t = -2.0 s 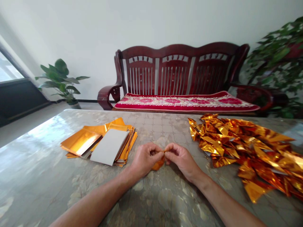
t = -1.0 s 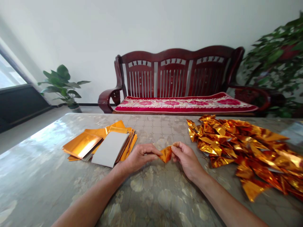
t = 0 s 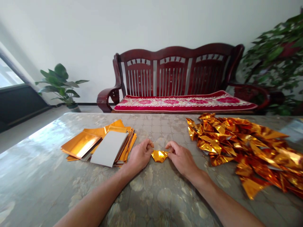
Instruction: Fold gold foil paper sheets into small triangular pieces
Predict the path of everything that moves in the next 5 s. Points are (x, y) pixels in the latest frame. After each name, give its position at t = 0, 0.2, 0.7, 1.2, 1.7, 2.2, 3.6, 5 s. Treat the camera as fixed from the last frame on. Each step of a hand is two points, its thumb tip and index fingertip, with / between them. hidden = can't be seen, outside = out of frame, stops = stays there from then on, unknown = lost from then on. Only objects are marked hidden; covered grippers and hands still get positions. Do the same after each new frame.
left hand: (151, 149)/(152, 149) (151, 148)/(152, 148) (152, 149)/(153, 150) (161, 164)/(157, 160) (163, 168)/(165, 154) (167, 170)/(166, 154) (171, 169)/(166, 154) (171, 171)/(166, 154)

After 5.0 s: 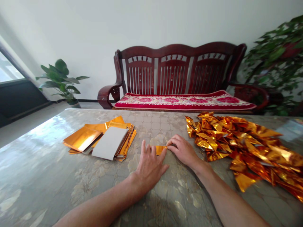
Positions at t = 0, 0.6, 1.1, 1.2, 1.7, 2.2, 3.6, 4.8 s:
left hand: (169, 165)/(165, 149) (168, 165)/(165, 150) (168, 165)/(166, 149) (168, 165)/(165, 150) (169, 165)/(166, 147) (170, 165)/(165, 148) (152, 148)/(149, 146) (157, 152)/(153, 154)

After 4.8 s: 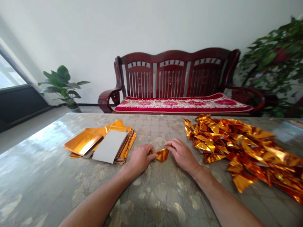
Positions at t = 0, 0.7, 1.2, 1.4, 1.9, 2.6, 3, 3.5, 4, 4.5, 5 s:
left hand: (157, 155)/(152, 157) (154, 148)/(152, 146) (152, 151)/(152, 152) (152, 151)/(152, 153) (153, 151)/(155, 154) (155, 154)/(157, 154) (156, 156)/(159, 154) (156, 157)/(159, 156) (155, 157)/(157, 157) (155, 156)/(158, 158) (153, 158)/(156, 158)
right hand: (169, 147)/(165, 146) (166, 150)/(167, 153) (167, 151)/(163, 151) (168, 151)/(162, 150) (170, 152)/(159, 150) (170, 152)/(163, 152) (170, 153)/(165, 155) (171, 154)/(166, 156) (170, 154)/(165, 157) (168, 155)/(163, 158) (165, 156)/(160, 157)

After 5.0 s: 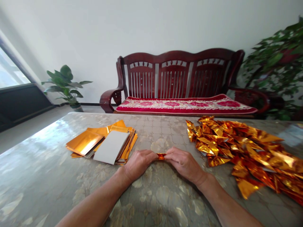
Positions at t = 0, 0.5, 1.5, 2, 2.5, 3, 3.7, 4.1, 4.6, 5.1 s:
left hand: (154, 159)/(158, 160) (157, 159)/(159, 161) (158, 158)/(160, 162) (159, 157)/(162, 157) (156, 153)/(158, 155) (154, 155)/(159, 154) (156, 154)/(155, 158) (158, 155)/(155, 160) (156, 156)/(157, 160) (156, 157)/(158, 160)
right hand: (168, 159)/(162, 159) (166, 159)/(161, 160) (165, 158)/(160, 159) (165, 157)/(159, 156) (165, 155)/(159, 153) (166, 154)/(161, 150) (165, 155)/(163, 152) (165, 155)/(162, 155) (165, 155)/(161, 155) (165, 155)/(161, 158)

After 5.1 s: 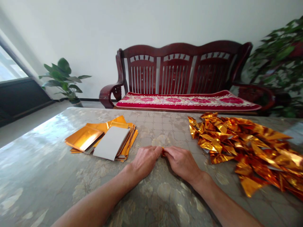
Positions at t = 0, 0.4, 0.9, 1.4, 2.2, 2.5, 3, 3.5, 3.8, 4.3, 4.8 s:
left hand: (157, 154)/(159, 156) (160, 152)/(160, 154) (160, 155)/(162, 155) (161, 152)/(160, 155) (163, 154)/(162, 157) (158, 150)/(160, 151) (157, 149)/(158, 148) (155, 147)/(157, 145) (156, 148)/(159, 146) (160, 152)/(161, 154) (160, 152)/(161, 154)
right hand: (166, 151)/(163, 154) (169, 151)/(166, 156) (170, 151)/(168, 159) (168, 151)/(162, 152) (168, 152)/(163, 154) (170, 150)/(164, 146) (168, 150)/(167, 151) (173, 150)/(167, 143) (172, 151)/(166, 146) (169, 151)/(166, 152) (171, 152)/(168, 154)

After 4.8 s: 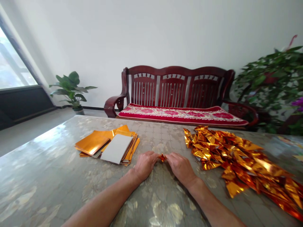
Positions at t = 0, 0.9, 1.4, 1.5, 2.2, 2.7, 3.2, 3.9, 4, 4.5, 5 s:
left hand: (159, 158)/(160, 160) (159, 158)/(158, 163) (158, 161)/(159, 164) (158, 161)/(159, 164) (159, 163)/(160, 164) (159, 157)/(161, 152) (161, 153)/(160, 153) (161, 152)/(158, 149) (162, 153)/(159, 151) (164, 156)/(160, 154) (160, 154)/(160, 151)
right hand: (168, 158)/(166, 160) (168, 158)/(164, 160) (166, 159)/(164, 164) (166, 160)/(164, 164) (165, 160)/(164, 166) (169, 154)/(164, 151) (168, 154)/(163, 150) (167, 155)/(165, 154) (167, 155)/(165, 155) (168, 154)/(167, 157) (171, 152)/(168, 151)

